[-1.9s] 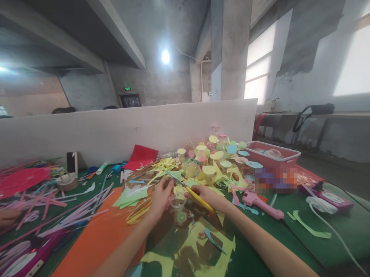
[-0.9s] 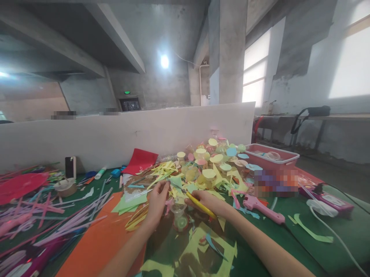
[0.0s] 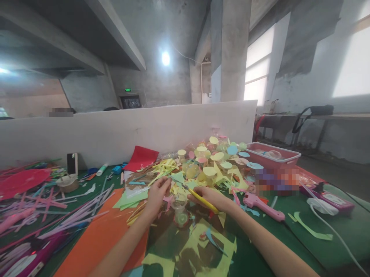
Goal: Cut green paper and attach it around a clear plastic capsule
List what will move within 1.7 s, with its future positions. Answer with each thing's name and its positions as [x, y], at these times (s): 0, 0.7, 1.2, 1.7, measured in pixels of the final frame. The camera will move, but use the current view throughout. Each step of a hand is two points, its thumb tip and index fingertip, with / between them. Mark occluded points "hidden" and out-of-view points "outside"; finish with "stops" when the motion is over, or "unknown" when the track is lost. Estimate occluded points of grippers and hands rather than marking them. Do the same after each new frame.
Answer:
red and yellow handled scissors: [195, 195] [195, 195] [199, 193] [200, 189]
green paper piece: [177, 178] [178, 178] [183, 184] [183, 182]
left hand: [174, 179]/[170, 185] [174, 179]/[170, 185] [167, 177]/[162, 175] [183, 186]/[182, 180]
right hand: [186, 199]/[198, 203] [185, 199]/[199, 204] [187, 191]/[200, 199] [195, 188]/[206, 193]

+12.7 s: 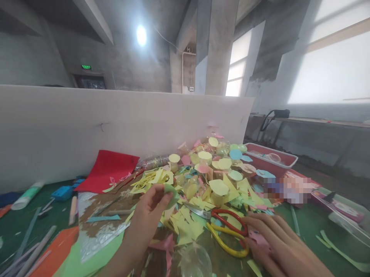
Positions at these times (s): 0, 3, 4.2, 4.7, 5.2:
green paper piece: [170, 193] [199, 258] hidden hidden hidden
pink hot glue gun: [260, 239] [277, 252] stops
left hand: [173, 192]/[170, 194] [173, 246]/[183, 241] unknown
right hand: [250, 245]/[238, 226] [205, 244]/[224, 273] [223, 218]/[236, 253] [222, 218]/[234, 251] [224, 216]/[232, 249]

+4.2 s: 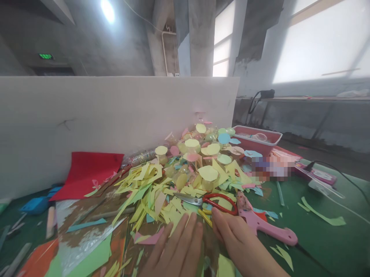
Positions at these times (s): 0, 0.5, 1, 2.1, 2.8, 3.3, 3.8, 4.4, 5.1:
red and yellow handled scissors: [212, 204] [212, 204] [212, 204] [212, 204] [212, 204] [212, 204] [212, 204] [212, 212] [202, 210]
green paper piece: hidden hidden hidden [196, 267] [192, 256] [193, 252] [180, 251] [183, 252] [150, 231]
clear plastic capsule: hidden hidden hidden outside outside outside [189, 276] outside hidden
pink hot glue gun: [263, 225] [263, 225] [263, 225] [263, 225] [255, 219] [257, 214] [264, 191] [280, 201] [280, 201]
right hand: [209, 207]/[224, 237] [208, 207]/[223, 236] [211, 203]/[221, 234] [226, 198]/[228, 225] [267, 223]/[263, 207] [275, 222]/[262, 209] [277, 197]/[269, 190] [229, 208]/[225, 205] [216, 217]/[212, 207]

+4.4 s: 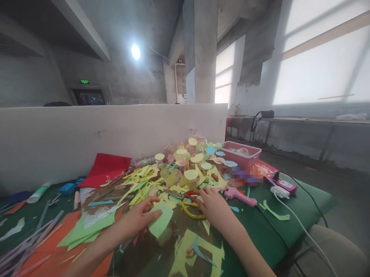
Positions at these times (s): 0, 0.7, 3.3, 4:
red and yellow handled scissors: [188, 202] [183, 202] [171, 201] [170, 199]
green paper piece: [161, 218] [142, 194] hidden [143, 181]
left hand: [160, 207]/[159, 201] [145, 189]/[148, 185] unknown
right hand: [199, 198]/[198, 197] [191, 206]/[190, 200] [160, 205]/[168, 213] [160, 205]/[172, 213]

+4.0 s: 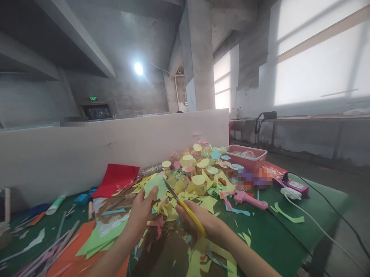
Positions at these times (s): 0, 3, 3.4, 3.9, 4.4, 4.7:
green paper piece: [155, 187] [156, 191] [156, 192] stops

